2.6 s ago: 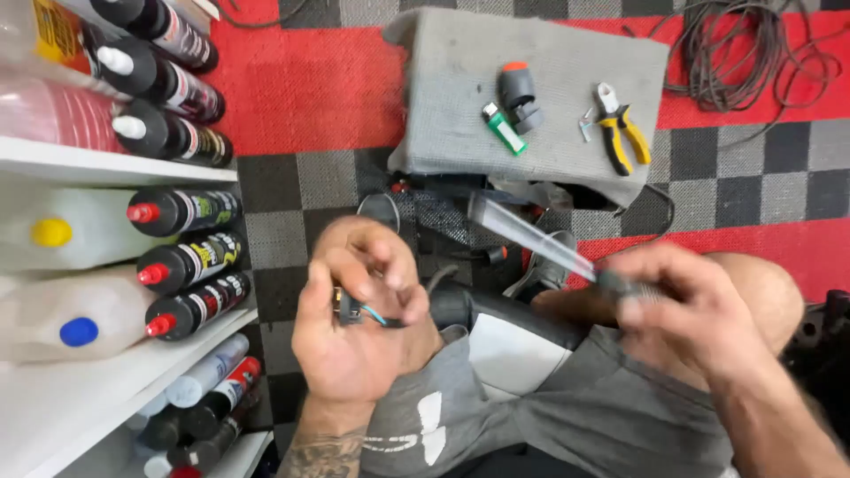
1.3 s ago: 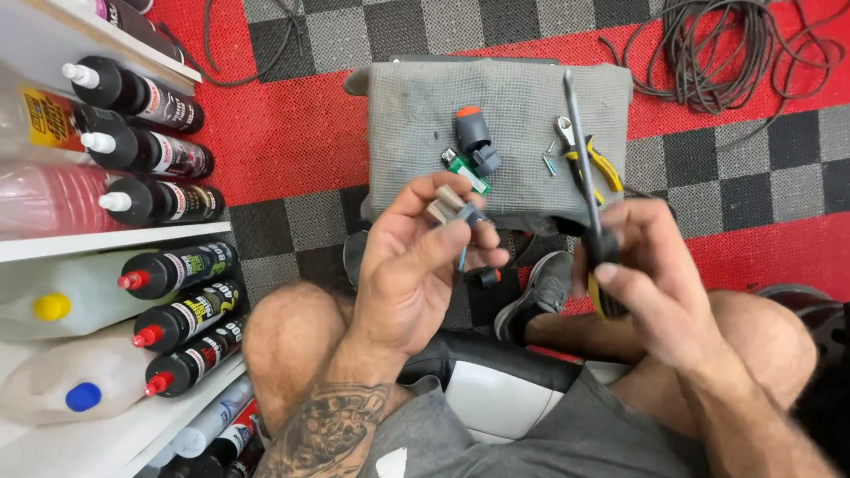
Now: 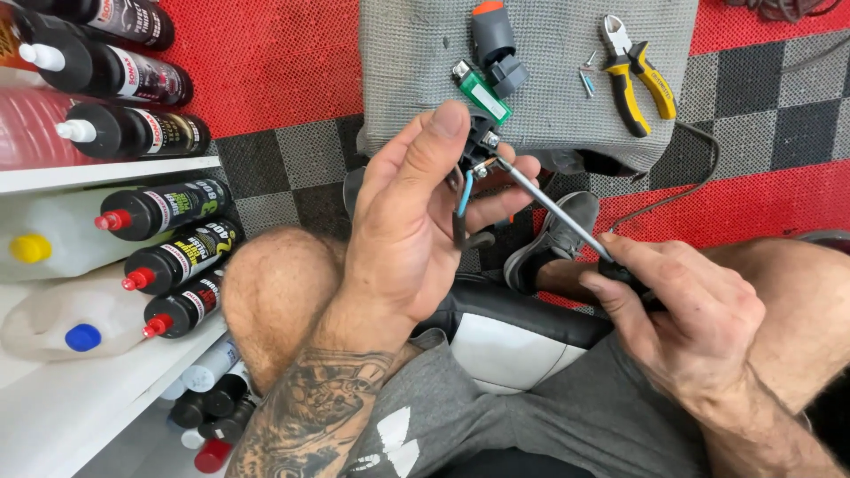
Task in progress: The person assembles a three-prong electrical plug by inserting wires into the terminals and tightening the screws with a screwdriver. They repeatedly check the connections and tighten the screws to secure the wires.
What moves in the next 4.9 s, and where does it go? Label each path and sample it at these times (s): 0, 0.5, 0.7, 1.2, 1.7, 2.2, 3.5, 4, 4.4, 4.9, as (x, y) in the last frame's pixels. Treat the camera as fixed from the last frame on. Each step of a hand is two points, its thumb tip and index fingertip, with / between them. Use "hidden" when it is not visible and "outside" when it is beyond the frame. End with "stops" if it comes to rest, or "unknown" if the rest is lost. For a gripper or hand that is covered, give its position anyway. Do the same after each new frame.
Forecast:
yellow and black screwdriver: (604, 258) (672, 162) (616, 114) (541, 41) stops
three-prong plug insert: (477, 139) (482, 155) (481, 150) (448, 137) (480, 154) (503, 169) (538, 189) (533, 186) (538, 195) (541, 225)
long silver screw: (583, 80) (583, 80) (583, 80) (583, 80) (597, 73) (544, 206) (568, 200) (574, 203) hidden hidden
gray power cord: (460, 231) (471, 238) (469, 247) (445, 231) (460, 244) (470, 256) hidden hidden hidden hidden
left hand: (451, 116)/(481, 132) (463, 131)/(492, 152) (448, 125)/(500, 154) (409, 116)/(459, 119) (438, 130)/(495, 132) (457, 146)/(515, 163) (524, 217)/(516, 172) (529, 224)/(502, 170) (558, 259)/(506, 183) (576, 282)/(516, 239)
right hand: (587, 275)/(611, 237) (650, 175)/(673, 150) (612, 164)/(621, 106) (590, 94)/(600, 85) (599, 86)/(611, 90) (553, 226)/(566, 211) (575, 209)/(577, 204) (590, 212)/(609, 202) (565, 217)/(583, 209) (560, 229)/(633, 203)

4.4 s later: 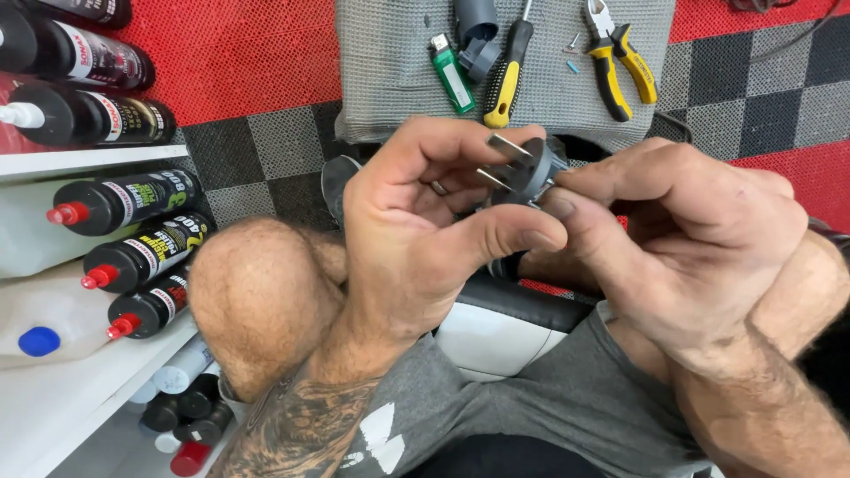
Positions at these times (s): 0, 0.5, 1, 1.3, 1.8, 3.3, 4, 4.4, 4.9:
three-prong plug insert: (530, 171) (533, 203) (554, 219) (555, 223) (534, 211) (489, 145) (521, 173) (540, 185) (553, 203)
long silver screw: hidden hidden hidden hidden (591, 193) (580, 56) stops
gray power cord: hidden hidden hidden hidden hidden (518, 235) (516, 260) (531, 264) (549, 270)
left hand: (551, 237)/(495, 160) (568, 262)/(507, 218) (567, 264)/(526, 235) (559, 249)/(546, 246) (532, 276)/(483, 199) (459, 169)/(468, 137) (494, 206)/(490, 160) (529, 229)/(500, 164) (555, 260)/(520, 190)
right hand: (555, 196)/(572, 188) (549, 209)/(623, 181) (577, 254)/(569, 236) (569, 229)/(594, 239) (592, 209)/(630, 196) (583, 60)/(597, 62) (565, 208)/(603, 143) (567, 208)/(564, 163) (573, 199)/(581, 174)

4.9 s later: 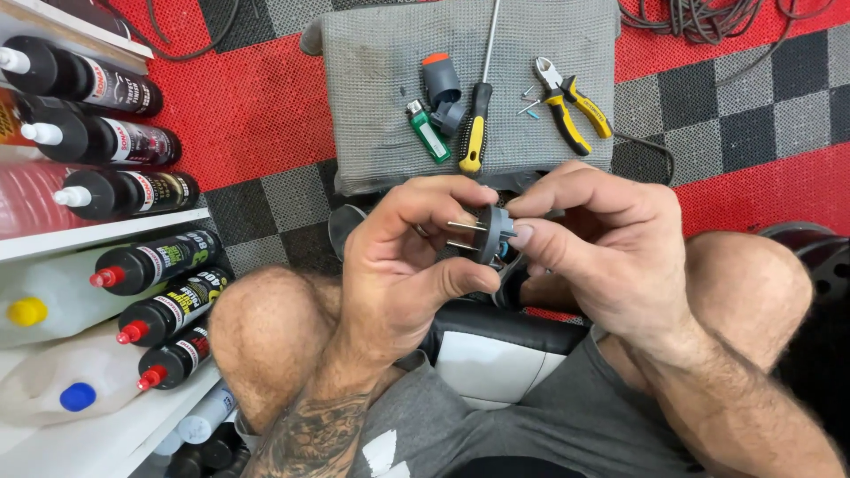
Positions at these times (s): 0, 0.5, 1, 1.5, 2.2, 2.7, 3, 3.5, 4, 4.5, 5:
three-prong plug insert: (493, 235) (497, 250) (476, 235) (487, 241) (500, 235) (481, 222) (469, 210) (513, 246) (451, 233) (193, 246) hidden
gray power cord: (489, 288) (504, 291) (492, 290) (506, 297) hidden hidden hidden hidden (485, 290) (331, 175) hidden
left hand: (491, 279)/(462, 227) (478, 292)/(464, 235) (458, 271)/(449, 217) (468, 275)/(465, 219) (487, 266)/(469, 226) (460, 247)/(456, 214) (445, 229)/(443, 204) (495, 273)/(489, 224) (428, 270)/(427, 216) (109, 258)/(139, 220) unknown
right hand: (514, 230)/(519, 210) (529, 254)/(533, 240) (517, 263)/(497, 250) (512, 257)/(517, 235) (519, 262)/(507, 250) (481, 276)/(490, 256) (473, 271)/(482, 237) (521, 275)/(532, 211) (511, 270)/(506, 259) (479, 254)/(473, 243) (448, 426)/(421, 310)

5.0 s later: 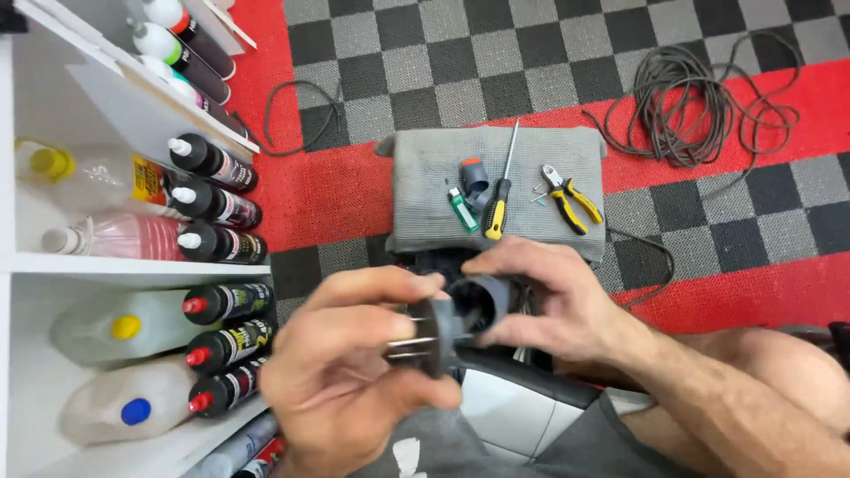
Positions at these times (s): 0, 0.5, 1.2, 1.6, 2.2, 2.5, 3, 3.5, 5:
three-prong plug insert: (436, 337) outside outside outside (521, 387) (495, 342) (496, 313) (539, 269) (512, 255)
gray plug housing with orange end: (481, 300) outside outside outside (527, 401) (495, 364) (494, 336) (535, 295) (504, 276)
left hand: (447, 398)/(397, 326) outside outside outside (502, 404)/(530, 364) (484, 345)/(512, 330) (492, 311)/(517, 309) (531, 268)/(550, 253) (501, 254)/(518, 238)
right hand: (484, 341)/(472, 269) outside/(558, 409) outside/(537, 423) outside/(554, 431) (539, 431)/(555, 388) (767, 267)/(777, 267) (749, 313)/(743, 307) (531, 319)/(547, 249) (539, 196)/(542, 194)

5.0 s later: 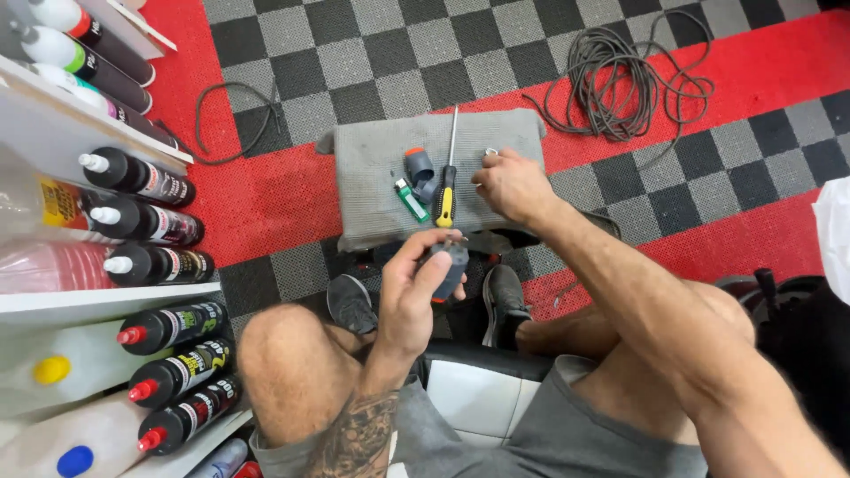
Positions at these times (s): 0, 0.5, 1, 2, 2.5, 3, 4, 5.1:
three-prong plug insert: (453, 252) (440, 275) (449, 268) (441, 267) (444, 263) (440, 266) hidden (458, 279)
gray plug housing with orange end: (448, 275) (428, 288) (447, 287) (444, 283) (440, 280) (438, 281) (438, 289) (446, 288)
left hand: (441, 252)/(457, 235) (421, 269)/(451, 261) (442, 270)/(465, 264) (437, 261)/(458, 260) (430, 254)/(452, 260) (428, 258)/(451, 261) (429, 265)/(450, 273) (486, 286)/(464, 254)
right hand: (479, 190)/(482, 188) (469, 224)/(462, 229) (499, 313)/(453, 274) (446, 259)/(454, 250) (443, 255)/(440, 241) (436, 257)/(445, 254) (432, 269)/(445, 263) (464, 274)/(464, 264)

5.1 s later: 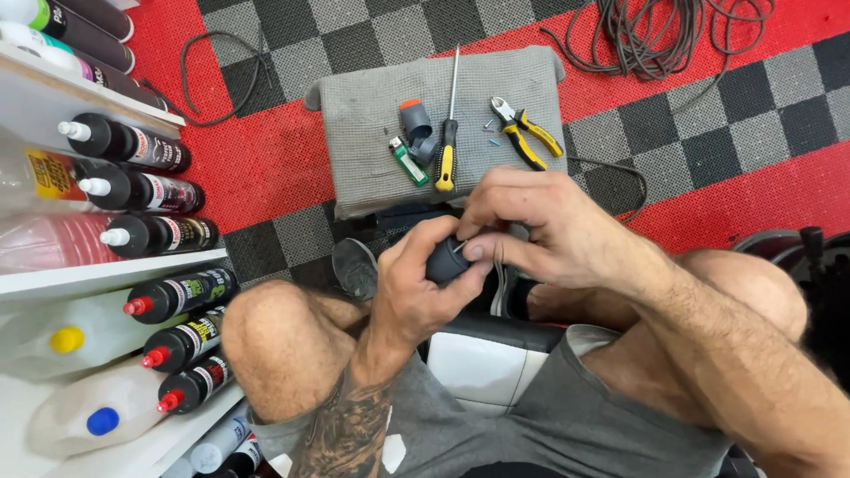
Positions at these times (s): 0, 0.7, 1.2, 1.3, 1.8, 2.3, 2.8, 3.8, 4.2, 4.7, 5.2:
yellow and black screwdriver: (450, 121) (450, 121) (450, 121) (450, 121) (450, 121) (459, 112) (732, 454) (763, 457) (767, 455) (758, 453) (750, 452)
three-prong plug insert: (457, 252) (453, 247) (451, 240) (449, 238) (444, 247) (426, 242) (551, 367) (584, 367) (586, 366) (584, 367) (574, 368)
gray plug housing with orange end: (444, 263) (438, 253) (439, 248) (438, 247) (429, 256) (406, 254) (532, 364) (567, 363) (569, 362) (568, 364) (560, 368)
long silver screw: hidden hidden hidden hidden (457, 240) (508, 307) (562, 377) (599, 377) (600, 373) (597, 375) (585, 375)
gray power cord: hidden hidden hidden hidden hidden hidden (421, 284) (459, 281) (457, 281) (456, 280) (447, 285)
left hand: (489, 259)/(463, 223) (471, 245)/(445, 221) (466, 237)/(448, 221) (459, 237)/(443, 220) (460, 247)/(444, 231) (438, 257)/(427, 220) (546, 383)/(552, 353) (575, 377)/(584, 355) (578, 378)/(581, 356) (576, 378)/(579, 354) (565, 384)/(559, 358)
right hand: (459, 250)/(460, 238) (453, 247)/(462, 243) (450, 236)/(465, 233) (448, 231)/(462, 229) (480, 177)/(474, 168) (458, 150)/(474, 139) outside/(798, 449) outside/(820, 455) outside/(822, 454) unknown

